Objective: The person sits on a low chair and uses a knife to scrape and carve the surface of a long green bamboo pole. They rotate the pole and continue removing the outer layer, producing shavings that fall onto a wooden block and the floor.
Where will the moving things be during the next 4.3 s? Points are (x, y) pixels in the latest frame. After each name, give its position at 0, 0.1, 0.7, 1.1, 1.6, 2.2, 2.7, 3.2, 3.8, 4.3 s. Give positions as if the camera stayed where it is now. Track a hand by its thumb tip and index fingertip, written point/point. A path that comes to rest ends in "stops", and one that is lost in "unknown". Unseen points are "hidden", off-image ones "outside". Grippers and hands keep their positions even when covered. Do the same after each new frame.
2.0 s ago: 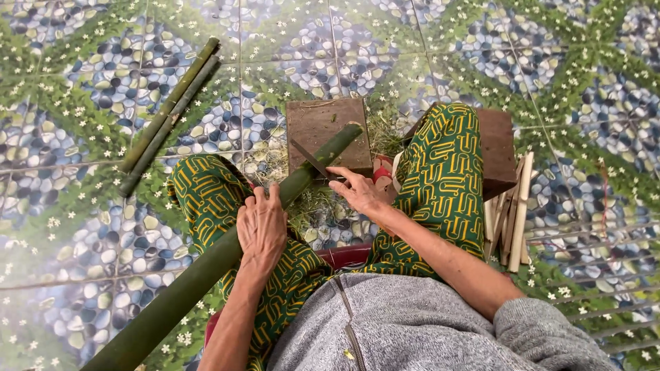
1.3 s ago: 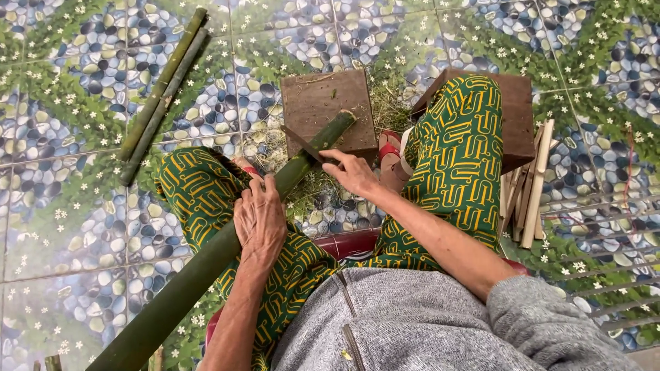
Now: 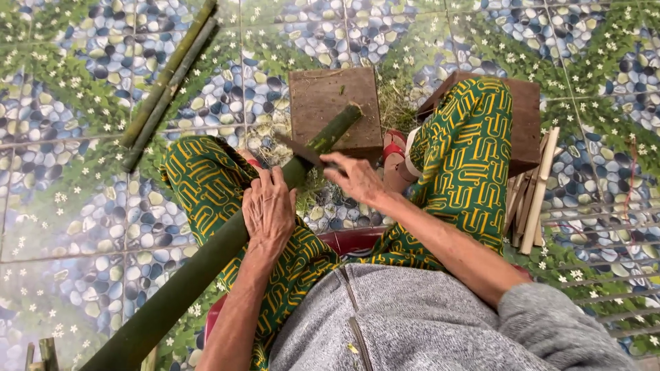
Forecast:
long thick green bamboo pole: (229, 238) (229, 240) (229, 240) (230, 238) (237, 231) (237, 233) (261, 198) (283, 221) (275, 231) (276, 229)
knife with dark blade and orange wooden handle: (332, 170) (339, 159) (335, 156) (362, 147) (374, 143) (374, 147) (395, 83) (479, 163) (435, 192) (455, 197)
left hand: (293, 191)/(275, 172) (294, 190)/(276, 172) (293, 191)/(275, 171) (293, 195)/(276, 173) (295, 196)/(277, 179) (299, 198)/(280, 178) (292, 195)/(270, 166) (328, 218)/(313, 186) (327, 218)/(315, 181) (361, 194)/(363, 151)
right hand: (326, 175)/(321, 162) (332, 159)/(329, 146) (329, 154)/(325, 144) (354, 135)/(351, 132) (364, 127)/(366, 133) (366, 130)/(370, 131) (383, 65)/(385, 63) (486, 171)/(481, 164) (412, 195)/(424, 154) (432, 167)/(433, 167)

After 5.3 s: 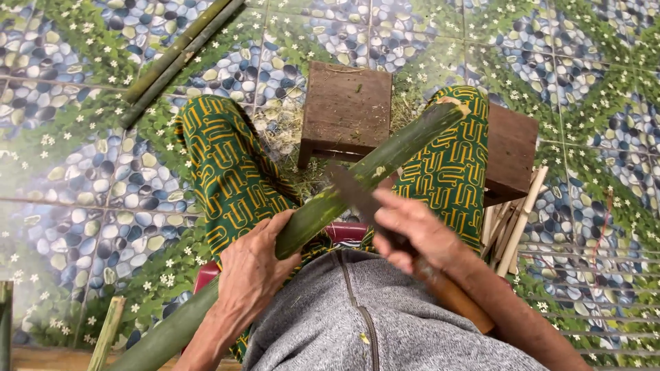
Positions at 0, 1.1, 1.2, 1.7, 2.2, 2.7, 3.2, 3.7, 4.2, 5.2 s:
long thick green bamboo pole: (284, 239) (228, 230) (201, 241) (132, 314) outside outside (172, 258) (210, 237) (217, 229) (221, 227)
knife with dark blade and orange wooden handle: (402, 243) hidden hidden hidden (433, 172) (425, 189) (350, 230) (324, 228) (326, 217) (328, 213)
left hand: (292, 254)/(289, 212) (229, 255)/(213, 218) (202, 263)/(182, 229) (145, 332)/(118, 313) outside (101, 370)/outside (207, 259)/(176, 230) (247, 232)/(223, 194) (256, 228)/(234, 188) (260, 223)/(240, 186)

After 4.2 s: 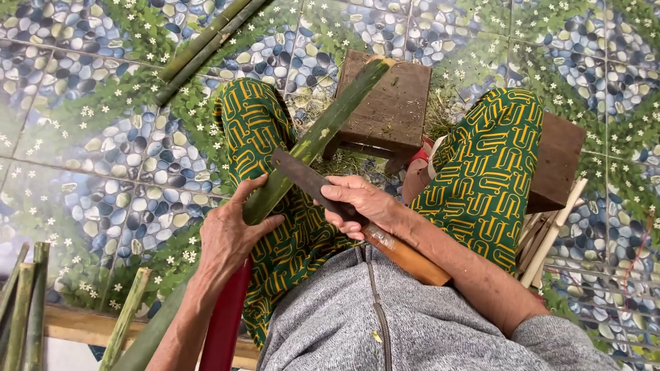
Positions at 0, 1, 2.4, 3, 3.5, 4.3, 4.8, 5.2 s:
long thick green bamboo pole: (245, 218) (250, 217) (253, 215) (250, 219) (273, 192) (272, 189) (275, 184) (270, 189)
knife with dark blade and orange wooden handle: (356, 216) (359, 213) (373, 206) (409, 178) (417, 160) (373, 200) (400, 178) (400, 181)
left hand: (284, 220)/(265, 179) (288, 216)/(271, 176) (290, 218)/(274, 176) (289, 215)/(271, 173) (309, 198)/(298, 156) (300, 184)/(300, 147) stops
right hand: (324, 191)/(311, 196) (328, 185)/(319, 194) (342, 174)/(343, 187) (393, 142)/(377, 126) (410, 119)/(410, 99) (344, 166)/(336, 182) (383, 135)/(373, 151) (380, 141)/(374, 154)

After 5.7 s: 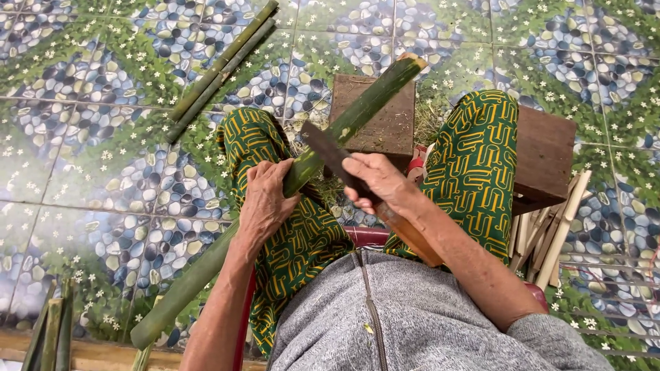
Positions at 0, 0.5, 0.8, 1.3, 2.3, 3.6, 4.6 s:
knife with dark blade and orange wooden handle: (369, 194) (375, 190) (368, 198) (397, 171) (385, 179) (388, 183) (406, 184)
left hand: (295, 194)/(293, 162) (291, 197)/(291, 165) (291, 196)/(290, 163) (294, 197)/(291, 162) (292, 195)/(290, 162) (293, 198)/(290, 165) (318, 193)/(303, 161)
right hand: (345, 159)/(344, 173) (353, 158)/(357, 174) (344, 165)/(345, 181) (380, 135)/(377, 147) (363, 144)/(361, 161) (365, 146)/(363, 161) (385, 152)/(374, 143)

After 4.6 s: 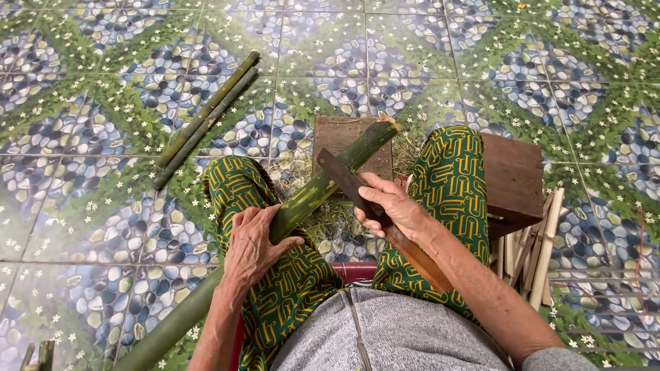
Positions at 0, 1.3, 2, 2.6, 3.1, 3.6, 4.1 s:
long thick green bamboo pole: (258, 243) (252, 265) (236, 277) (241, 271) (243, 267) (241, 269) (228, 276)
knife with dark blade and orange wooden handle: (382, 220) (363, 253) (366, 250) (362, 243) (363, 242) (352, 251) (402, 215)
left hand: (299, 235)/(283, 204) (307, 235)/(289, 219) (306, 234)/(287, 220) (304, 234)/(286, 217) (305, 232)/(284, 217) (305, 234)/(286, 217) (301, 236)/(281, 227)
right hand: (359, 191)/(348, 183) (334, 224)/(329, 233) (336, 215)/(331, 223) (335, 213)/(331, 223) (337, 208)/(337, 215) (323, 219)/(323, 234) (378, 178)/(379, 183)

